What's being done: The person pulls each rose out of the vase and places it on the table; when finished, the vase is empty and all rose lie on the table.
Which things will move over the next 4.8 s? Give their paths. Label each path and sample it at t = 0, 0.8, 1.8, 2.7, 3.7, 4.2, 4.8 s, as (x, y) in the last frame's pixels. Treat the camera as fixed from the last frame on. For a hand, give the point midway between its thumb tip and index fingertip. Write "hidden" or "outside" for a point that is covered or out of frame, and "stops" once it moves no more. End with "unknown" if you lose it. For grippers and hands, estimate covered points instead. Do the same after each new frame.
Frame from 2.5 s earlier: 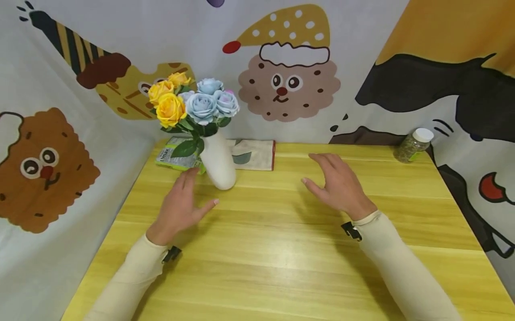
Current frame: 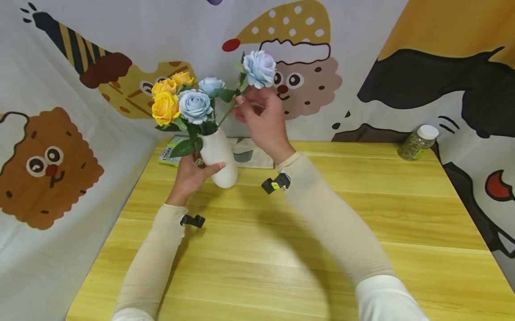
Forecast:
light blue rose: (259, 69) (351, 87) (277, 129) (250, 170) (248, 178) stops
right hand: (241, 95) (313, 95) (270, 149) (249, 188) (248, 193) (239, 169) (225, 129)

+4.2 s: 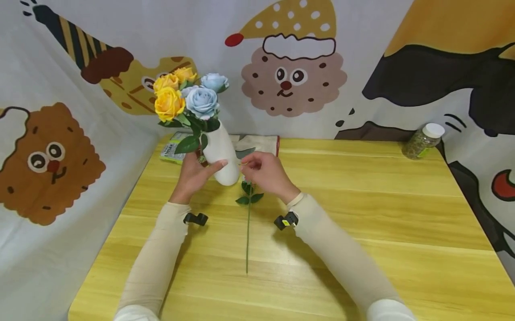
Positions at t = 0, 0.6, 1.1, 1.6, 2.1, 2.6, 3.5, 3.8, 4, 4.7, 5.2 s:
light blue rose: (214, 82) (214, 82) (213, 83) (220, 78) (249, 62) (305, 85) (347, 112) (322, 123) (301, 134) (275, 170) (271, 175)
right hand: (241, 166) (228, 126) (218, 112) (219, 107) (235, 91) (273, 98) (316, 125) (304, 142) (291, 154) (275, 191) (272, 194)

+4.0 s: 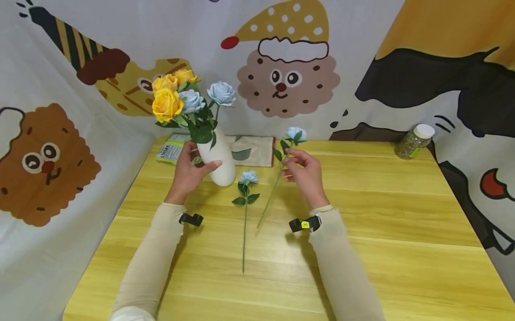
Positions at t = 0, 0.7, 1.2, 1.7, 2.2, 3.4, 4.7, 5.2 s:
light blue rose: (295, 135) (270, 170) stops
light blue rose: (221, 94) (221, 94) (221, 94) (221, 94) (221, 94) (221, 94) (233, 80) (285, 75)
right hand: (287, 155) (271, 191) (268, 194) (271, 182) (259, 164) (224, 121) (225, 99) (260, 90)

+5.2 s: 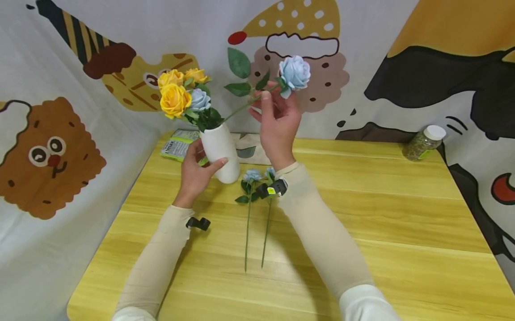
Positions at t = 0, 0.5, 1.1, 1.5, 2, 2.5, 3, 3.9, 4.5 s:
light blue rose: (294, 72) (343, 90) (340, 101) (316, 122) (299, 151) (295, 170) (286, 173) stops
right hand: (267, 87) (309, 96) (317, 119) (306, 143) (300, 170) (293, 190) (284, 192) (284, 168) (261, 148)

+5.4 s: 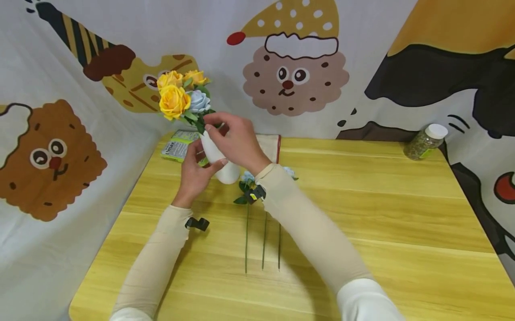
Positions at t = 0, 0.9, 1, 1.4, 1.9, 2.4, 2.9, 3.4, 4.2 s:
light blue rose: (199, 102) (207, 96) (206, 91) (222, 77) (261, 77) (304, 74) (363, 76) (335, 96) (310, 145)
right hand: (206, 122) (209, 112) (210, 108) (219, 97) (243, 92) (281, 85) (339, 85) (325, 112) (310, 160)

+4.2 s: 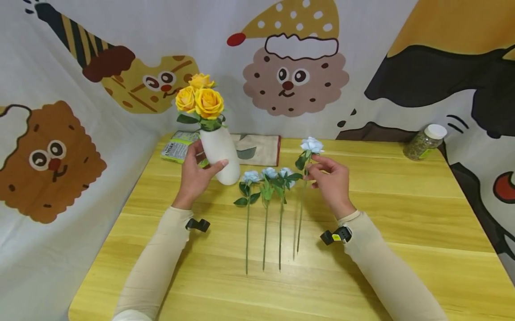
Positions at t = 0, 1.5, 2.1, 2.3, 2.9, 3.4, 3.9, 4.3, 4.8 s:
light blue rose: (311, 146) (299, 175) (307, 230) stops
yellow rose: (209, 103) (209, 103) (209, 103) (209, 103) (209, 103) (209, 103) (201, 108) (206, 105) (231, 79)
right hand: (310, 161) (307, 187) (293, 171) (281, 163) (245, 126) (217, 115) (207, 117) (210, 112) (228, 95)

